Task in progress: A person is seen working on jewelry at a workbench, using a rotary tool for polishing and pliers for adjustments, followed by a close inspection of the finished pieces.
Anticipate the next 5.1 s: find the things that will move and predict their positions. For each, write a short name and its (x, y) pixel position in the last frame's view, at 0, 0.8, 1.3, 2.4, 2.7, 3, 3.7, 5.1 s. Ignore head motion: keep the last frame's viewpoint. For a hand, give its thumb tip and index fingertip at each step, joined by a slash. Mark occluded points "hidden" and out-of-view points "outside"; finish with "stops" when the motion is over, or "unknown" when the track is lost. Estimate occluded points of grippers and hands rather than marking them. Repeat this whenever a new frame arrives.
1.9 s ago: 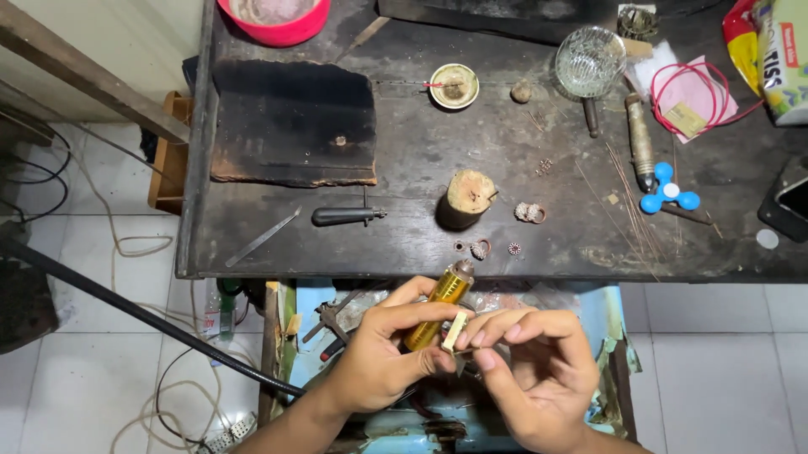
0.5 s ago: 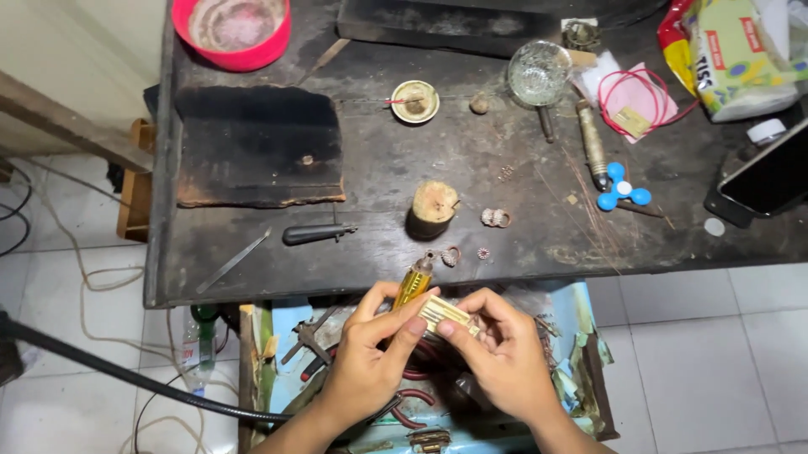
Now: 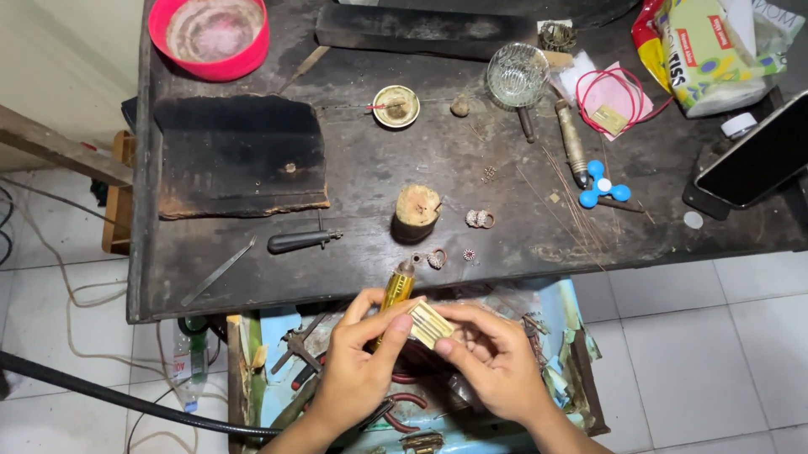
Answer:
gold rotary tool handpiece: (396, 296) (404, 300) (388, 308) (413, 334) (413, 334) (411, 328) stops
small yellowish drill bit case: (429, 325) (527, 256) (624, 164) stops
left hand: (406, 320)/(420, 297) (411, 330)/(429, 299) (395, 318)/(398, 282) (414, 346)/(421, 311) (414, 343)/(421, 310) stops
right hand: (437, 345)/(430, 313) (525, 263)/(534, 250) (687, 183)/(686, 158) (466, 280)/(479, 280) (441, 295)/(456, 292) (446, 296)/(436, 295) (446, 296)/(440, 295) (450, 291)/(448, 298)

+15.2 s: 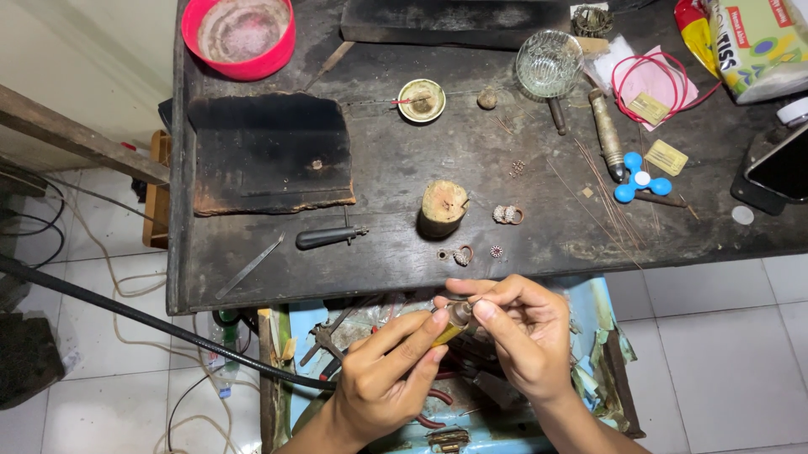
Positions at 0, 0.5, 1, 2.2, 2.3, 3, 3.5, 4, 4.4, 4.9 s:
gold rotary tool handpiece: (443, 335) (444, 335) (444, 335) (442, 335) (441, 334) (440, 337) (431, 348) (426, 355) (421, 330) (445, 321)
left hand: (436, 345)/(442, 315) (436, 345)/(440, 315) (436, 346)/(442, 315) (435, 346)/(438, 313) (436, 348)/(439, 314) (436, 347)/(436, 312) (433, 363)/(426, 318) (425, 372)/(417, 324) (441, 340)/(406, 279) (320, 255)/(318, 246)
right hand: (480, 306)/(481, 314) (482, 309)/(479, 307) (483, 311)/(476, 302) (480, 308)/(472, 306) (479, 310)/(472, 304) (478, 313)/(473, 306) (461, 335)/(459, 312) (451, 343)/(444, 308) (449, 311)/(442, 282) (494, 315)/(471, 288)

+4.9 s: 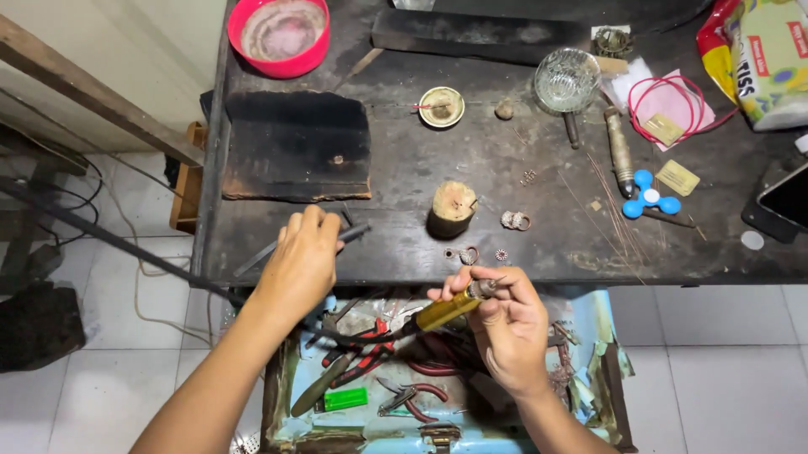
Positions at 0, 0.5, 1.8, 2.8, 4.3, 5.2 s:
gold rotary tool handpiece: (448, 308) (449, 322) (453, 326) (452, 295) (444, 310) (445, 312)
black-handled chuck key: (343, 238) (423, 294) (424, 321) (330, 255) (333, 217) (333, 217)
left hand: (336, 244)/(336, 235) (426, 320)/(446, 279) (454, 333)/(408, 345) (353, 224)/(308, 283) (442, 320)/(452, 294) (444, 321)/(452, 296)
right hand: (494, 305)/(475, 280) (488, 314)/(489, 297) (475, 326)/(451, 297) (484, 285)/(489, 283) (492, 289)/(486, 289) (490, 286)/(490, 296)

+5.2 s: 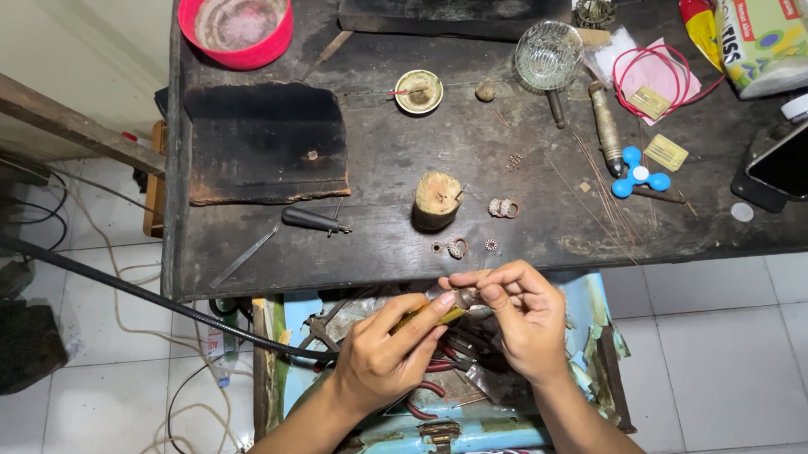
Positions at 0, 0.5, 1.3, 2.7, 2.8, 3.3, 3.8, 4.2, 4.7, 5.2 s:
right hand: (484, 284)/(486, 294) (482, 285)/(481, 293) (479, 297)/(476, 289) (478, 293)/(477, 294) (478, 296)/(477, 292) stops

